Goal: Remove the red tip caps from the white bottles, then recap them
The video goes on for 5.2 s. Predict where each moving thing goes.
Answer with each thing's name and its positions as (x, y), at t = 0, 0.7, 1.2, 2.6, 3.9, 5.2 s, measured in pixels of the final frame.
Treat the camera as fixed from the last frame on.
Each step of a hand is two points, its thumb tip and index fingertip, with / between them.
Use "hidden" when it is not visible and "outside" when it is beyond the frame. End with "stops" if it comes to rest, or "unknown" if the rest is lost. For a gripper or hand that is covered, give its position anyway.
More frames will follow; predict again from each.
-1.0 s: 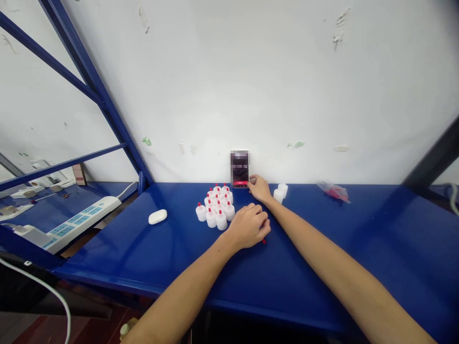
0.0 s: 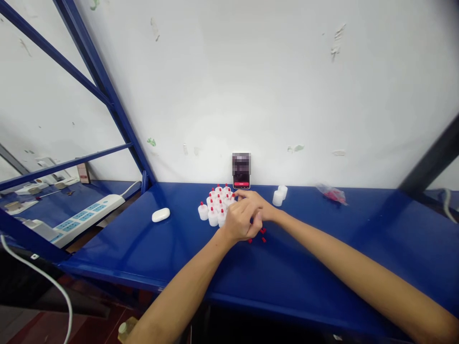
left hand: (259, 214)/(262, 212) (264, 212)/(268, 208) (268, 220)/(265, 220) (262, 219)/(261, 217) (255, 203)/(258, 204) outside

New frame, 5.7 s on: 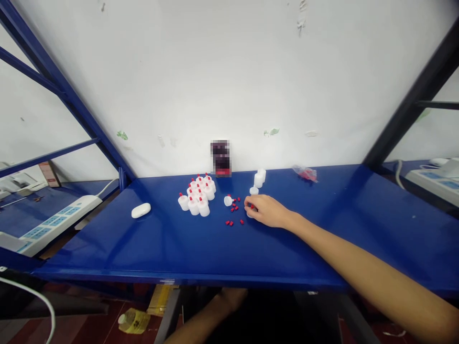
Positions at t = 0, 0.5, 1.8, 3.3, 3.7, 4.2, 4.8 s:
white plastic bottle: (228, 201) (228, 201) hidden hidden hidden hidden (224, 185)
left hand: (251, 289)/(261, 284) (252, 311)/(259, 305) (236, 198)/(235, 203) (240, 203)/(240, 205) (239, 206)/(240, 202) (236, 204)/(241, 198) (226, 190)/(224, 175)
right hand: (249, 209)/(251, 212) (244, 202)/(249, 204) (245, 202)/(243, 190) (251, 193)/(246, 188) (254, 195)/(249, 183) (253, 193)/(247, 187) (230, 234)/(224, 201)

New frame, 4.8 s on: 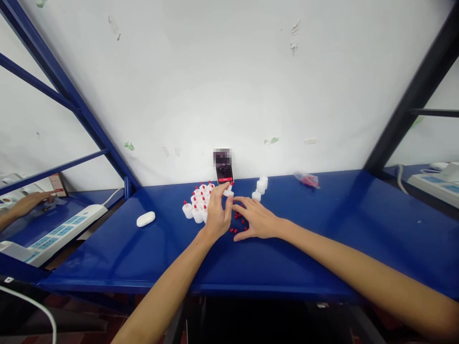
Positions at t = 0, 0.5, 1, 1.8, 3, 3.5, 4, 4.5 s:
white plastic bottle: (228, 192) (225, 193) (225, 194) (226, 202) (231, 230) (248, 209) (245, 210) (262, 191)
bunch of small red tip caps: (237, 223) (239, 213) stops
left hand: (230, 198)/(228, 183) (227, 197)/(228, 187) (228, 197)/(230, 188) (232, 199)/(237, 192) (222, 195)/(228, 204) (243, 213)/(245, 217) (244, 212)/(243, 212) (231, 204)/(233, 210)
right hand: (235, 241)/(228, 209) (230, 221)/(227, 208) (234, 220)/(228, 215) (243, 198)/(239, 202) (229, 240)/(226, 226) (249, 206)/(244, 208) (236, 217)/(239, 213) (258, 193)/(256, 191)

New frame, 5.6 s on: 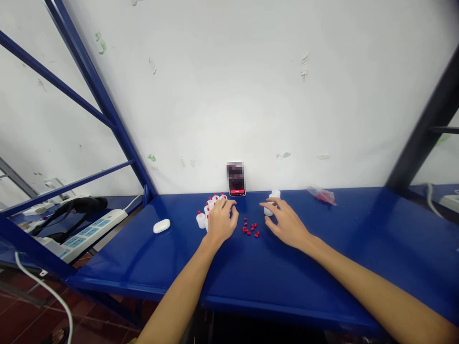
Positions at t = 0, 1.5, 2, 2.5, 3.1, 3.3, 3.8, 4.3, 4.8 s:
white plastic bottle: (268, 210) (257, 227) (259, 226) (258, 228) (257, 227) (258, 227) (258, 226) (268, 217) (264, 222)
right hand: (269, 215)/(261, 205) (258, 232)/(254, 225) (258, 232)/(253, 225) (257, 234)/(252, 227) (257, 234)/(251, 227) (258, 234)/(252, 226) (258, 231)/(251, 224) (268, 214)/(260, 218) (264, 217)/(255, 220)

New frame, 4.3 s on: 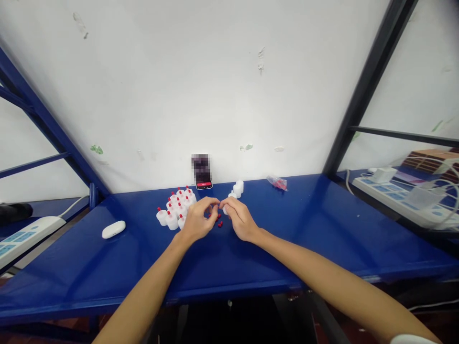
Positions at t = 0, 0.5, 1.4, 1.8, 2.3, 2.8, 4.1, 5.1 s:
white plastic bottle: (226, 208) (222, 213) (234, 206) (231, 199) (230, 198) hidden (205, 216) (218, 213)
left hand: (216, 207)/(220, 205) (218, 214)/(220, 215) (209, 211)/(210, 215) (215, 215)/(219, 213) (212, 211)/(215, 210) (199, 205)/(200, 212) (189, 195)/(195, 201) (213, 214)/(217, 214)
right hand: (226, 205)/(219, 209) (222, 208)/(215, 212) (222, 204)/(229, 212) (233, 201)/(228, 187) (231, 203)/(226, 188) (222, 214)/(219, 217) (207, 224)/(205, 214) (212, 221)/(212, 215)

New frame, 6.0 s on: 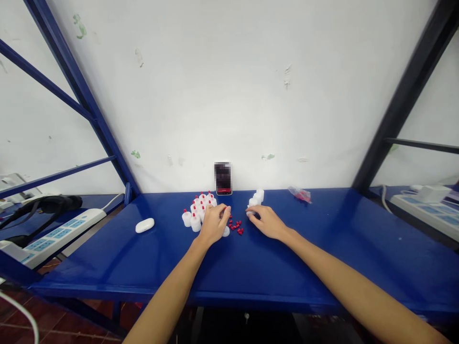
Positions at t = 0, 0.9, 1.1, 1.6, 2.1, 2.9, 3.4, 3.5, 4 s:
white plastic bottle: (226, 231) (227, 232) (227, 232) (225, 216) (223, 211) (224, 209) stops
left hand: (230, 208)/(230, 218) (236, 222)/(238, 214) (231, 216)/(230, 218) (220, 207)/(226, 206) stops
right hand: (250, 214)/(245, 213) (247, 219)/(243, 221) (244, 226)/(241, 227) (245, 227)/(242, 230) (244, 227)/(244, 224) (241, 236)/(240, 235) (230, 249)/(226, 244) (230, 245)/(228, 242) (232, 234)/(231, 234)

